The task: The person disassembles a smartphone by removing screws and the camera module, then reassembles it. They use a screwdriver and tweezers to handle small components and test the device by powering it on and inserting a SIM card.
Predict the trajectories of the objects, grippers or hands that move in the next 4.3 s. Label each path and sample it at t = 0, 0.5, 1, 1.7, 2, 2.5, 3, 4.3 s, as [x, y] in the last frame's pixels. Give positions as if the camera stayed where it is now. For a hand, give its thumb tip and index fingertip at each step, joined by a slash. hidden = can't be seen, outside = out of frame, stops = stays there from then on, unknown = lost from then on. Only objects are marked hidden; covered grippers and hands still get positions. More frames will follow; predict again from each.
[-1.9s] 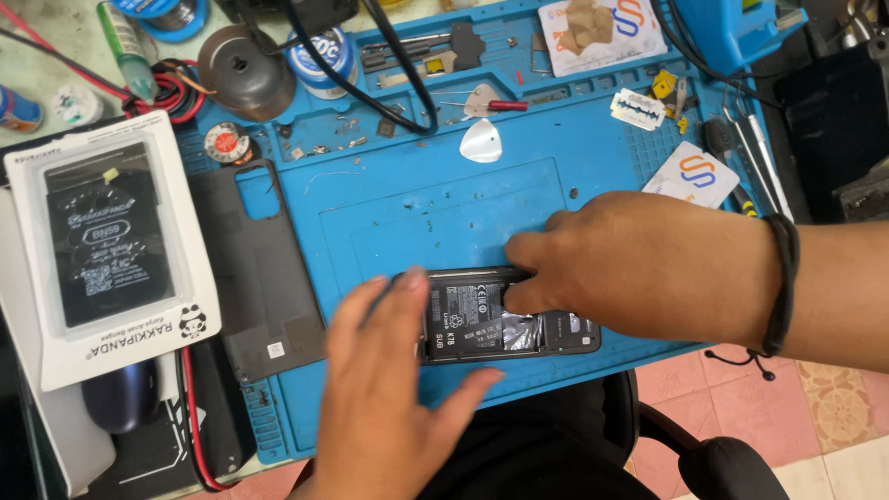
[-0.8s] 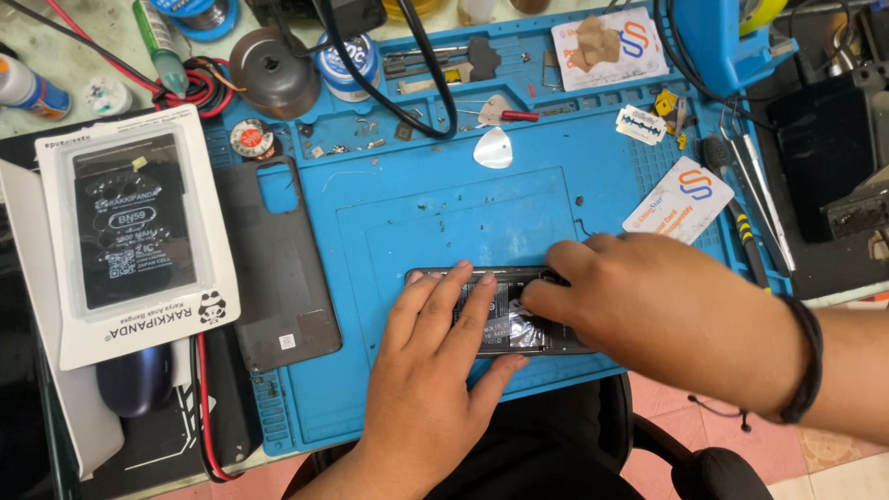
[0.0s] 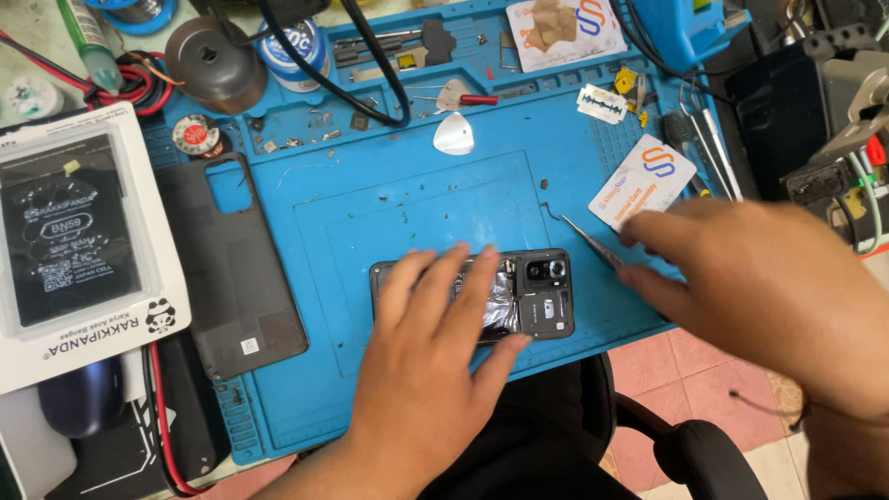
silver precision screwdriver: [611, 258] [684, 289] [659, 282] [603, 285] [626, 281] [667, 273] [722, 224] [656, 266]
black camera module cover: [543, 271] [543, 271] [543, 271] [543, 271] [543, 271] [543, 271] [542, 274] [530, 144]
left hand: [520, 341]/[488, 255] [528, 304]/[539, 233] [534, 301]/[536, 240] [536, 300]/[540, 239] [536, 299]/[540, 240] [540, 306]/[545, 242] [535, 306]/[559, 246] [539, 283]/[533, 226]
right hand: [635, 270]/[646, 239] [719, 295]/[721, 272] [680, 294]/[696, 277] [684, 314]/[603, 263] [650, 308]/[616, 246] [697, 284]/[698, 279] [744, 229]/[755, 212] [667, 273]/[671, 249]

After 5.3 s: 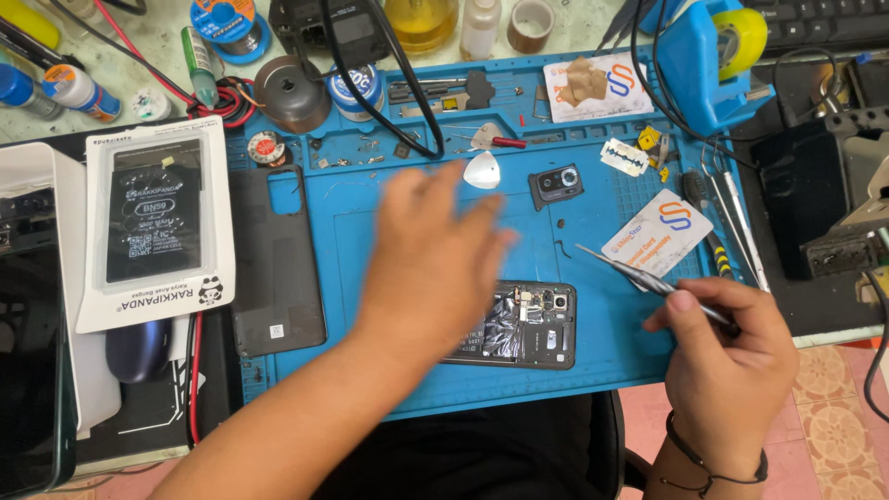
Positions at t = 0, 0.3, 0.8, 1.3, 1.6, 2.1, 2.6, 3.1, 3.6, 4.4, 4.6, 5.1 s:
silver precision screwdriver: [658, 287] [679, 292] [685, 295] [673, 277] [688, 289] [669, 336] [610, 368] [656, 298] [631, 287] [597, 280] stops
left hand: [506, 244]/[495, 203] [600, 273]/[569, 213] [566, 281]/[558, 257] [357, 458]/[350, 443] [252, 420]/[262, 389] [257, 376]/[227, 371] [532, 402]/[525, 346] [533, 399]/[520, 357] stops
right hand: [675, 295]/[687, 292] [699, 305]/[710, 302] [708, 306]/[718, 306] [708, 309]/[707, 303] [706, 308]/[717, 308] [678, 344]/[699, 322] [619, 386]/[634, 368] [657, 297]/[679, 287] [637, 288]/[663, 281] [621, 285]/[615, 252] [615, 290]/[609, 250] [616, 300]/[613, 266]

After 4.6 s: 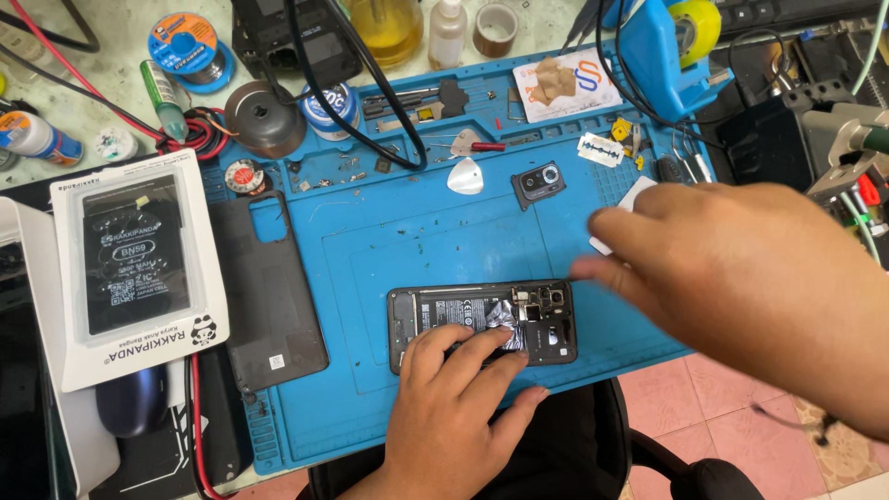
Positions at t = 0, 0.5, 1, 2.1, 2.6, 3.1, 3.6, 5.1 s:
silver precision screwdriver: [583, 274] [590, 273] [599, 304] [596, 318] [571, 309] [573, 309] [625, 309] [653, 300]
left hand: [539, 396]/[519, 357] [539, 397]/[520, 357] [504, 343]/[495, 326] [546, 409]/[531, 350] [486, 376]/[503, 362] [511, 364]/[498, 365] [532, 363]/[513, 324] [544, 329]/[576, 269]
right hand: [606, 281]/[595, 242] [608, 290]/[601, 257] [622, 320]/[615, 291] [620, 333]/[638, 321] [643, 340]/[582, 299] [620, 344]/[584, 296] [646, 321]/[641, 295] [652, 309]/[669, 292]

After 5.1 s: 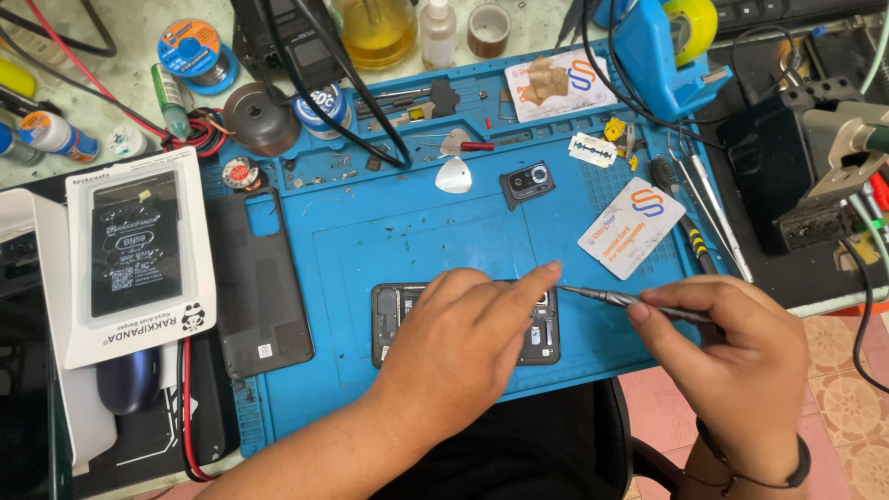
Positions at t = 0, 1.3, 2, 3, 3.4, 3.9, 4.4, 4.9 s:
black smartphone with back removed: [465, 324] [463, 327] [464, 322] [468, 326] [470, 336] [382, 310] [380, 313] [399, 316]
silver precision screwdriver: [639, 304] [582, 256] [560, 251] [597, 269] [597, 269] [597, 269] [616, 283] [666, 272]
left hand: [521, 327]/[552, 268] [457, 344]/[438, 290] [463, 370]/[441, 318] [414, 354]/[391, 355] [385, 384]/[328, 318] [384, 333]/[377, 267] [406, 340]/[354, 260] [433, 338]/[374, 260]
right hand: [637, 313]/[655, 296] [556, 326]/[563, 299] [511, 326]/[513, 300] [526, 381]/[477, 272] [541, 418]/[488, 333] [496, 373]/[462, 340] [610, 306]/[619, 277] [647, 207]/[676, 179]

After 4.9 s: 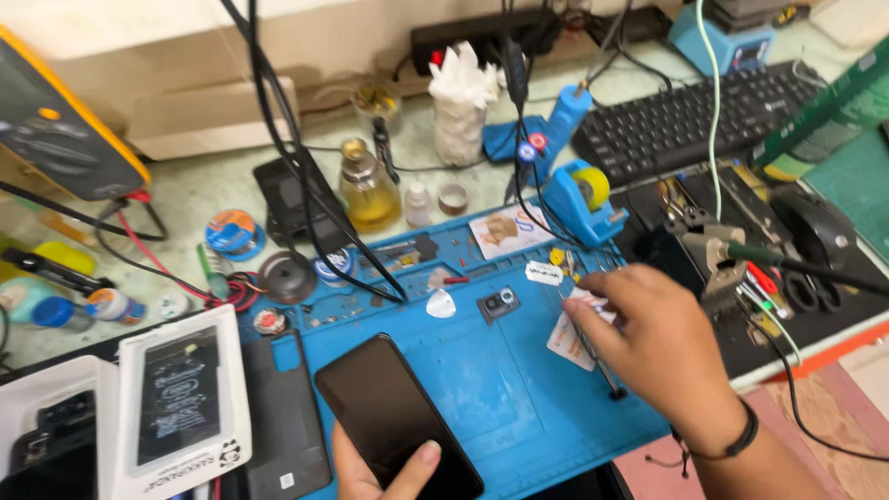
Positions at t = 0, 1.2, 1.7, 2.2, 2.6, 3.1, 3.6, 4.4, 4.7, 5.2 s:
black smartphone with back removed: [397, 428] [404, 436] [416, 442] [403, 446] [398, 441] [400, 437] [383, 429] stops
silver precision screwdriver: [594, 350] [566, 317] [547, 313] [535, 343] stops
red-handled pin tool: [453, 279] [453, 279] [453, 279] [436, 281] [488, 275] [509, 419] [531, 441] [538, 475] [532, 487] outside
left hand: [429, 443]/[371, 379] [436, 450]/[385, 372] [443, 457]/[397, 375] [427, 463]/[385, 377] [426, 456]/[389, 380] [424, 455]/[382, 384] [425, 451]/[368, 389] [428, 450]/[375, 387] stops
right hand: [568, 306]/[582, 284] [557, 330]/[565, 303] [530, 315]/[544, 293] [436, 288]/[432, 280] [494, 307]/[487, 286] [498, 437]/[488, 418] [500, 457]/[504, 442] [499, 480]/[509, 467] [492, 484]/[503, 472] outside/[487, 487]

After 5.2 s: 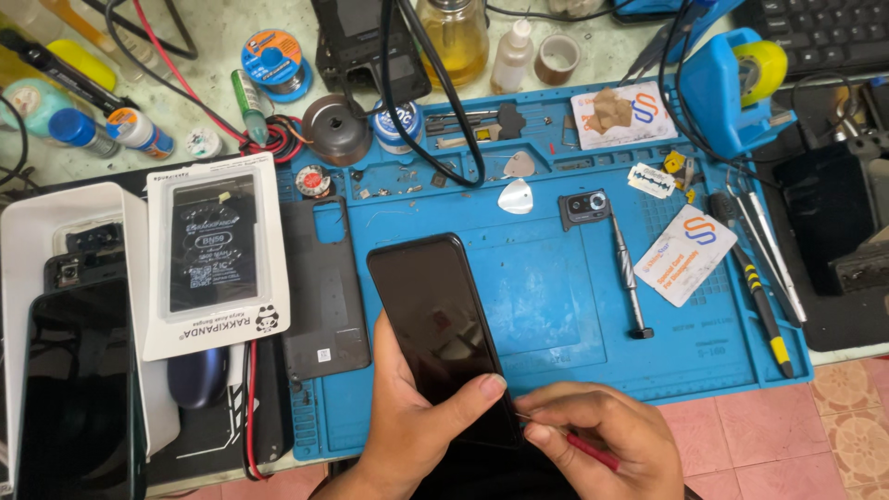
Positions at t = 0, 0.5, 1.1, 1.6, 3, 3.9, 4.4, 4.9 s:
red-handled pin tool: [585, 446] [578, 441] [592, 422] [568, 441] [542, 413] [532, 411] stops
right hand: [532, 434]/[541, 424] [516, 428]/[526, 413] [554, 413]/[542, 411] [522, 415]/[530, 410] [547, 426]/[543, 407] [541, 421]/[535, 406] [545, 426]/[539, 412] [535, 424]/[531, 413]

